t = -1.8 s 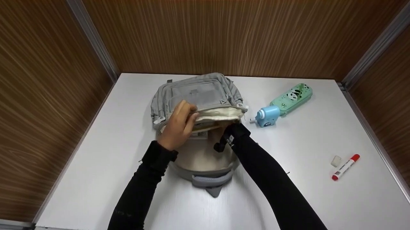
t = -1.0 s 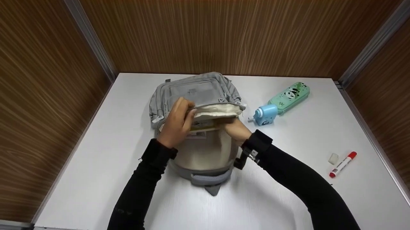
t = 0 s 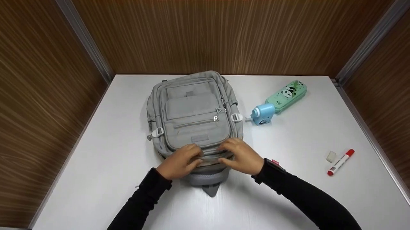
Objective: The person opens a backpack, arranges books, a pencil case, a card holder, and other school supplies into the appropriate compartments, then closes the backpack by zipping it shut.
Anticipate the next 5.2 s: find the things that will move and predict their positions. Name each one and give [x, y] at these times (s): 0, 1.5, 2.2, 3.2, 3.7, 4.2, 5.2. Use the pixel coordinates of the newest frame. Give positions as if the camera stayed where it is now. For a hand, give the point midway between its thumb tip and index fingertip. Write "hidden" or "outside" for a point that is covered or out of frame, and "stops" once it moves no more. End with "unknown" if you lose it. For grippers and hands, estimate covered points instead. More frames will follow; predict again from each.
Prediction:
gray backpack: [194, 125] [195, 123] [191, 121] [191, 121] [185, 121] [180, 123] [180, 123]
left hand: [205, 158] [185, 140] [194, 144] [182, 128] [181, 134] [181, 137] [182, 137]
right hand: [222, 155] [232, 151] [243, 139] [221, 151] [228, 140] [229, 134] [196, 166]

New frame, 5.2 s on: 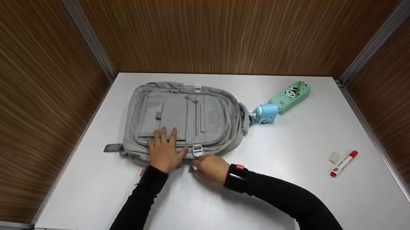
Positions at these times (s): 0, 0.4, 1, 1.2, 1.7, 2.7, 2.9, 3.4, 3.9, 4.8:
gray backpack: [183, 122] [184, 122] [184, 122] [184, 122] [184, 122] [180, 120] [179, 119] [176, 117] stops
right hand: [198, 165] [196, 167] [203, 160] [207, 158] [211, 157] [229, 150] [235, 145] [245, 138] [239, 143] [241, 134]

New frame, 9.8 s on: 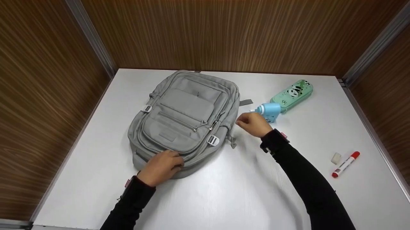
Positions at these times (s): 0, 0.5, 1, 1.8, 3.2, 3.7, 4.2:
gray backpack: [184, 122] [184, 122] [184, 122] [184, 122] [194, 120] stops
left hand: [185, 167] [182, 165] [176, 157] [177, 157] [203, 152] [196, 143] [175, 148]
right hand: [239, 122] [229, 111] [226, 112] [224, 116] [220, 138] [219, 143] [223, 140]

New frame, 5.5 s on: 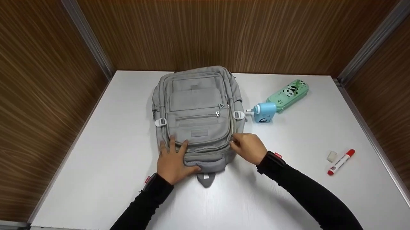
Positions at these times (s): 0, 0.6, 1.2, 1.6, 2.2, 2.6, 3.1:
left hand: [197, 152] [208, 151] [205, 146] [179, 123] stops
right hand: [237, 142] [222, 150] [216, 153] [225, 150] [229, 148] [232, 145] unknown

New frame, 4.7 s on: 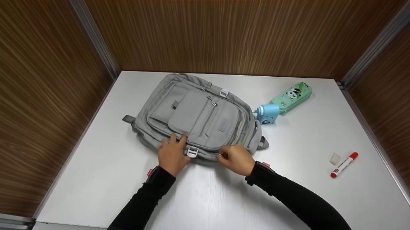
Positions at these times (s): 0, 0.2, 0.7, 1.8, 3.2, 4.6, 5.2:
left hand: [192, 144] [193, 145] [195, 146] [188, 144] [210, 145] [182, 136] [205, 147]
right hand: [224, 155] [222, 151] [212, 150] [185, 144] [238, 123] [224, 144] [233, 122]

